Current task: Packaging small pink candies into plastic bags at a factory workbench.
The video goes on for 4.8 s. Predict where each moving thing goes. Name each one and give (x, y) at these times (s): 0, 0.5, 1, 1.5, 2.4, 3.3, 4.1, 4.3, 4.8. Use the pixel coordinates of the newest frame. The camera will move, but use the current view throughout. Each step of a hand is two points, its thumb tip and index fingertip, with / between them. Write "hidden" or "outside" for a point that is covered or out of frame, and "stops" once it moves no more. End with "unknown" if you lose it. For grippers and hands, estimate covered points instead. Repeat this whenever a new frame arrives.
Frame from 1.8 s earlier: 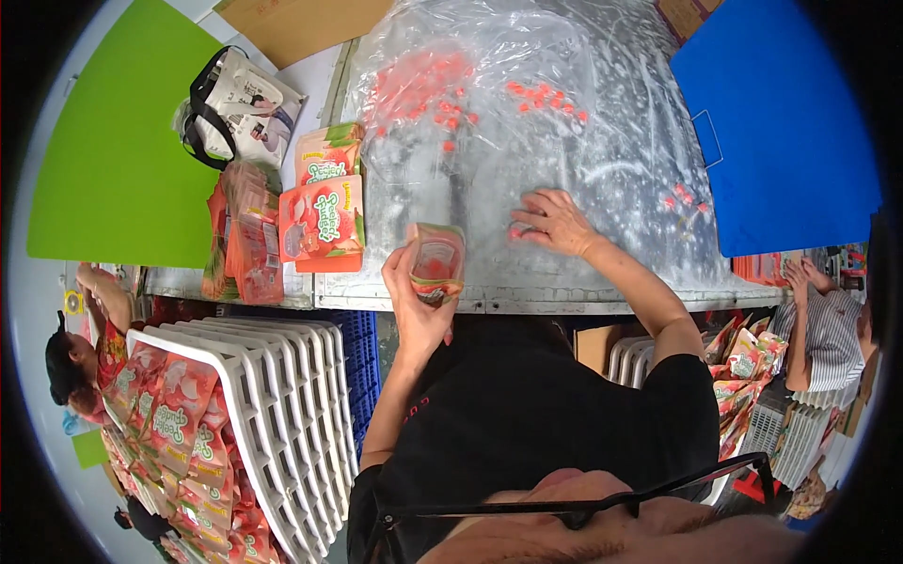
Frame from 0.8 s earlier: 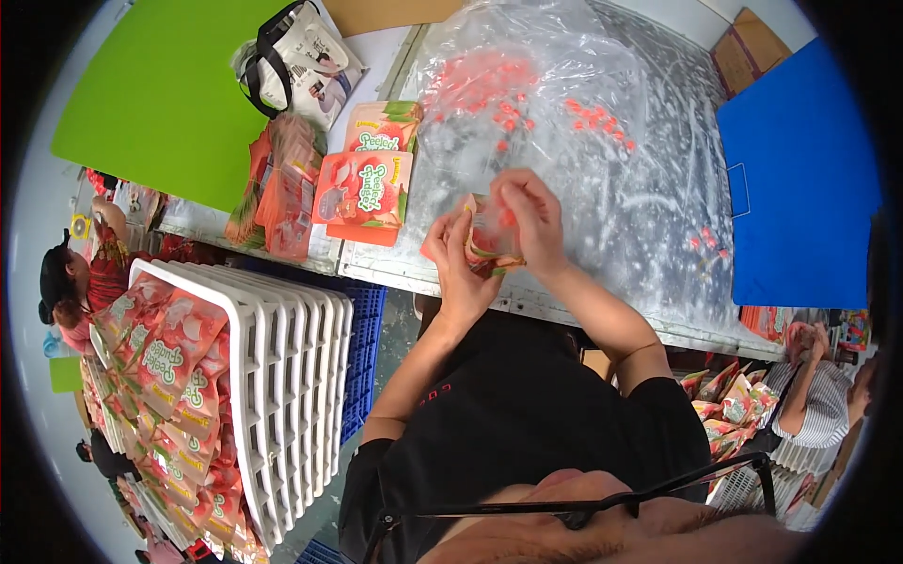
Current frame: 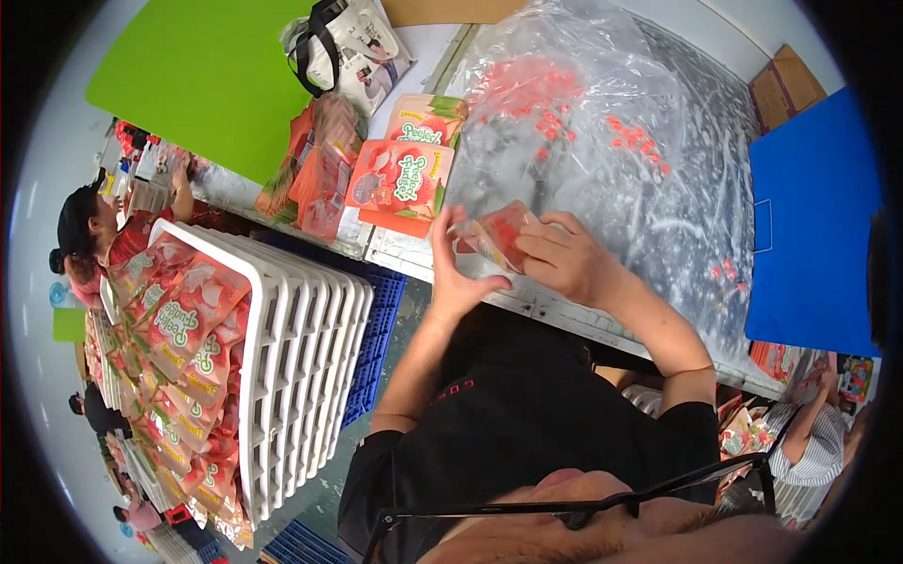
red Peeled Fudge pouch: (497, 237) (503, 262) (503, 270) (505, 274) (525, 271) (525, 278) (510, 274) (497, 274) (495, 272)
left hand: (515, 285)/(445, 207) (519, 282)/(517, 229) (493, 260)/(488, 241) (470, 246)/(475, 236) (497, 242)/(503, 235) (491, 245)/(512, 250) (463, 240)/(480, 240) (447, 243)/(465, 239) (455, 247)/(477, 247)
right hand: (535, 268)/(532, 258) (533, 282)/(532, 272) (526, 250)/(510, 235) (525, 254)/(531, 246) (538, 248)/(534, 242) (553, 247)/(544, 237) (720, 299)/(721, 305) (717, 298)/(719, 302) (612, 140)/(611, 140)

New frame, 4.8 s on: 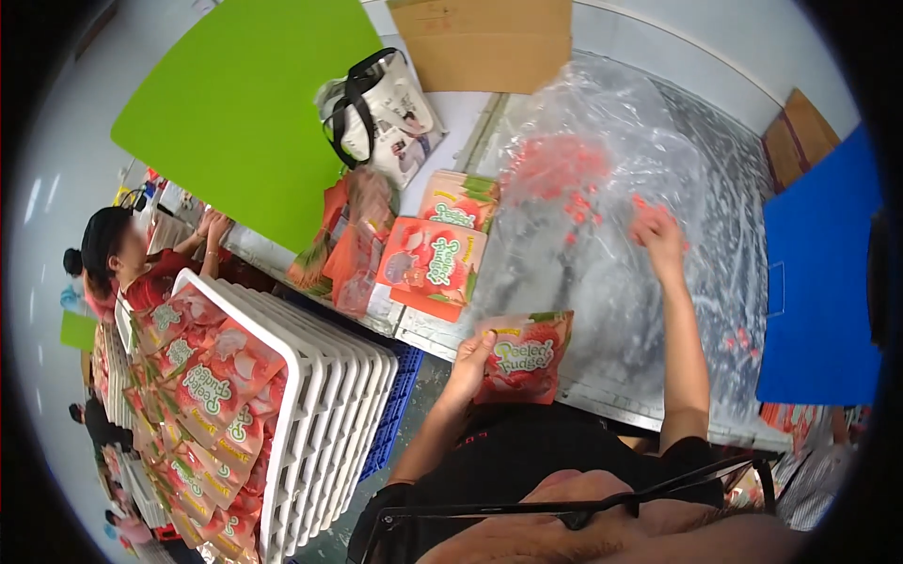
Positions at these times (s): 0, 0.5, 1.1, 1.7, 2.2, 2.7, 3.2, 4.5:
red Peeled Fudge pouch: (523, 358) (514, 347) (476, 303) (439, 330) (158, 323) (190, 334) (183, 319) (183, 319)
red Peeled Fudge pouch: (430, 261) (430, 261) (430, 261) (430, 261) (430, 261) (430, 261) (429, 254) (450, 307)
left hand: (486, 332)/(505, 331) (481, 335)/(501, 333) (432, 296)/(453, 293) (403, 360)/(412, 360) (187, 333)/(179, 323) (211, 341)/(184, 340) (464, 273)/(452, 270) (515, 305)/(508, 311)
right hand: (637, 223)/(636, 223) (454, 146)/(455, 144) (510, 245)/(495, 254) (441, 260)/(426, 259) (189, 328)/(179, 311) (212, 362)/(197, 332) (477, 301)/(473, 293) (502, 336)/(495, 320)

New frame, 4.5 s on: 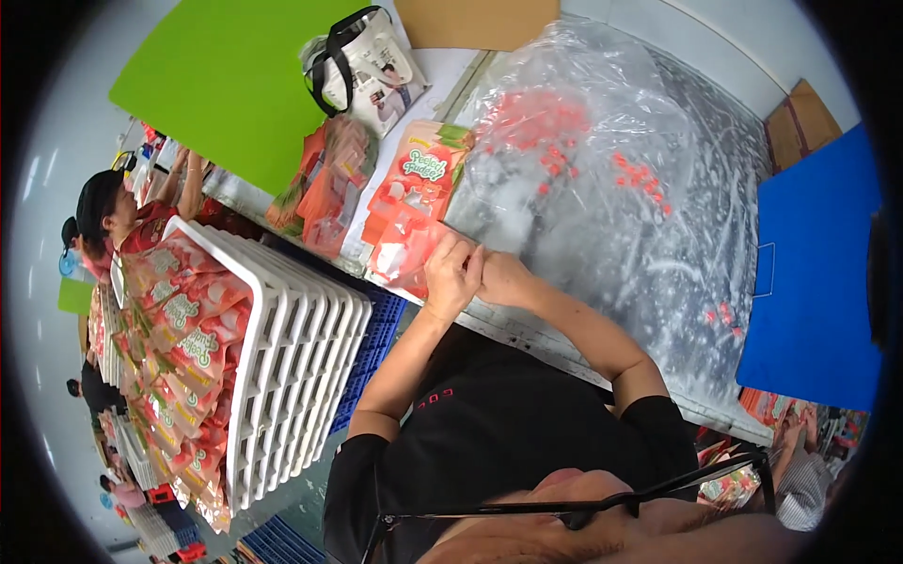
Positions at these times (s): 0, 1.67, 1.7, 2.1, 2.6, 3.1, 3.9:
red Peeled Fudge pouch: (418, 250) (461, 300) (460, 299) (461, 294) (453, 291) (478, 279) (517, 272)
red Peeled Fudge pouch: (401, 268) (434, 246) stops
handful of pink candies: (556, 165) (547, 231) (547, 229) (539, 246) (517, 279) (541, 258) (541, 244)
left hand: (478, 247)/(470, 253) (457, 326)/(456, 263) (456, 325)/(455, 264) (455, 323)/(454, 263) (451, 320)/(447, 257) (477, 306)/(481, 245) (509, 298)/(507, 237)
right hand: (467, 280)/(461, 264) (551, 228)/(550, 201) (549, 226)/(548, 200) (528, 251)/(523, 226) (500, 305)/(492, 267) (533, 247)/(532, 249) (541, 230)/(530, 222)

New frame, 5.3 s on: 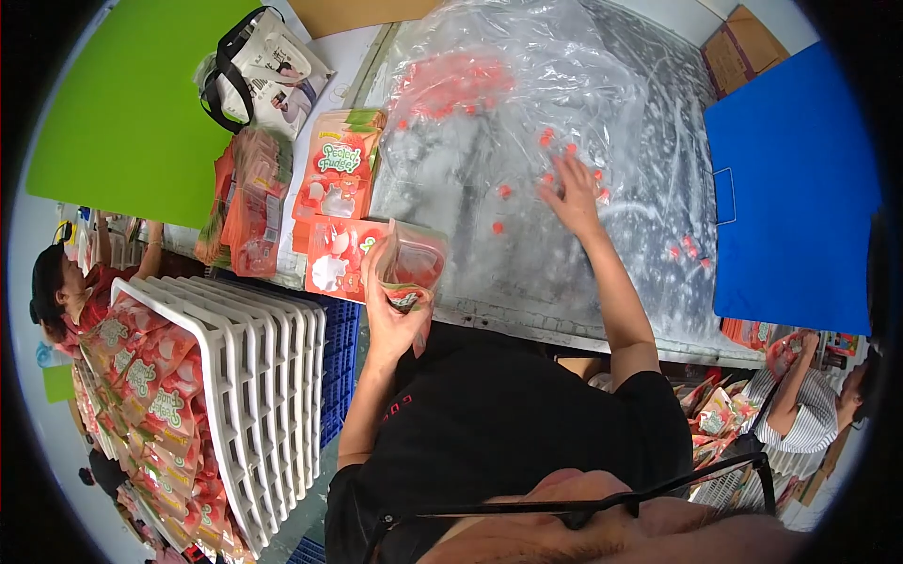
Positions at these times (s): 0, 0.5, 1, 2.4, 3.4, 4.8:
red Peeled Fudge pouch: (411, 268) (413, 266) (395, 270) (433, 259) (443, 256) (458, 244)
handful of pink candies: (556, 178) (493, 209) (480, 208) hidden hidden hidden
handful of pink candies: (581, 161) (581, 161) (581, 161) (581, 161) (605, 198) hidden
left hand: (422, 300)/(391, 242) (423, 301)/(391, 245) (407, 291)/(377, 254) (444, 285)/(415, 233) (457, 284)/(431, 241) (487, 273)/(420, 215)
right hand: (548, 184)/(560, 159) (550, 179)/(534, 166) (469, 215)/(456, 193) (527, 194)/(534, 165) (591, 191)/(597, 188) (483, 267)/(479, 260)

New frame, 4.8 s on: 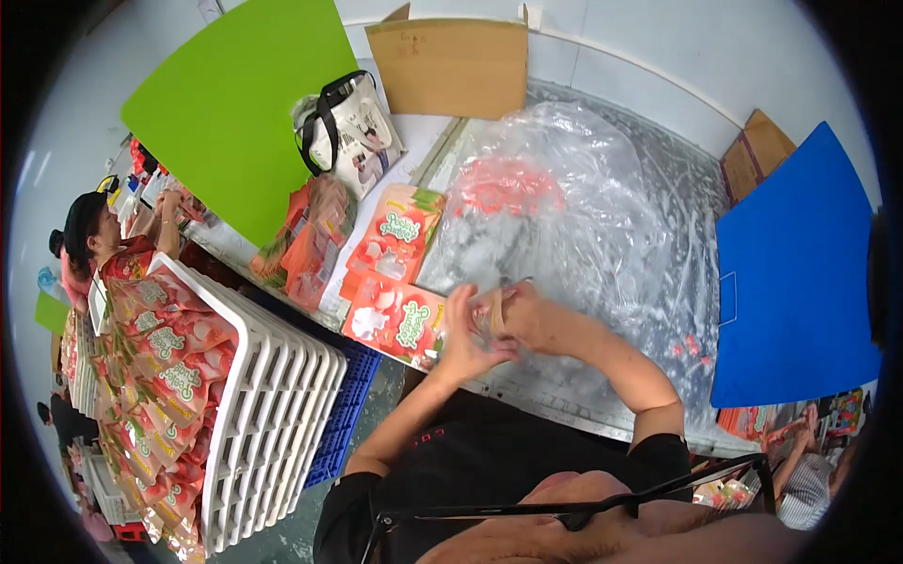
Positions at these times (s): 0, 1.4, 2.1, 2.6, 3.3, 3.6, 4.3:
red Peeled Fudge pouch: (492, 316) (485, 322) (484, 335) (443, 327) (201, 301) (188, 328) (153, 291)
left hand: (510, 347)/(466, 285) (467, 310)/(476, 304) (465, 310)/(481, 309) (399, 308)/(427, 304) (156, 323)/(164, 315) (173, 367)/(125, 385) (191, 559)/(190, 556)
right hand: (510, 339)/(508, 331) (511, 291)/(513, 263) (498, 310)/(492, 302) (469, 275)/(457, 275) (222, 244)/(217, 210) (169, 295)/(163, 264) (162, 317)/(168, 297)

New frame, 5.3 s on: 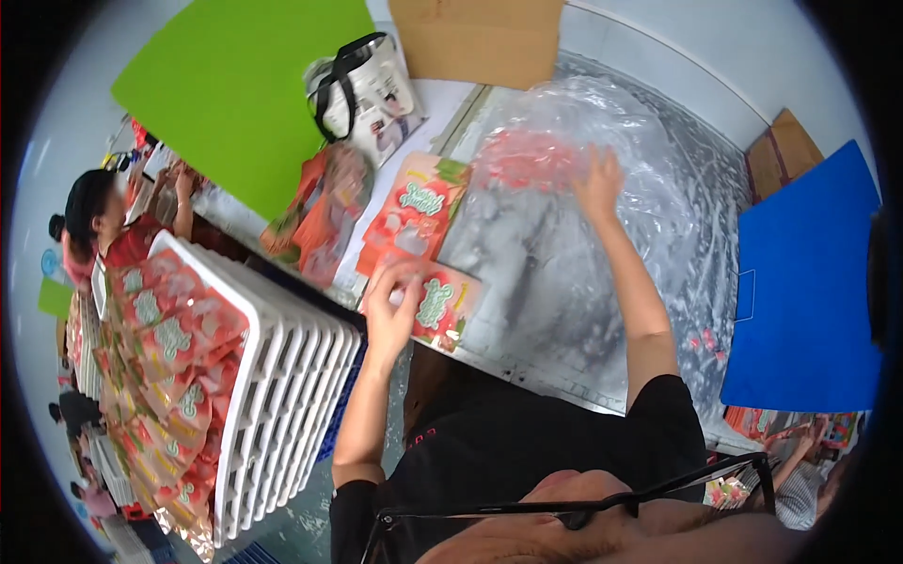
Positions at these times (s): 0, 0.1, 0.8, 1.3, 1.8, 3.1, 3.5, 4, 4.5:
large clear plastic bag: (581, 169) (583, 166) (644, 109) (627, 106) (617, 96) (509, 24) (568, 38) (553, 76) (492, 42)
pile of pink candies: (531, 161) (531, 161) (537, 183) (561, 220) (567, 258) stops
left hand: (416, 280)/(415, 269) (442, 223)/(437, 212) (585, 148)/(589, 146) (621, 23)/(622, 20) outside (469, 34)/(465, 8) (462, 89)/(491, 79) (482, 125)/(512, 122) (494, 130)/(495, 126)
right hand: (570, 174)/(592, 142) (600, 164)/(620, 135) (625, 172)/(647, 125) (629, 40)/(626, 40) outside (509, 195)/(506, 184) (540, 140)/(533, 129) (514, 153)/(517, 129) (509, 129)/(511, 102)

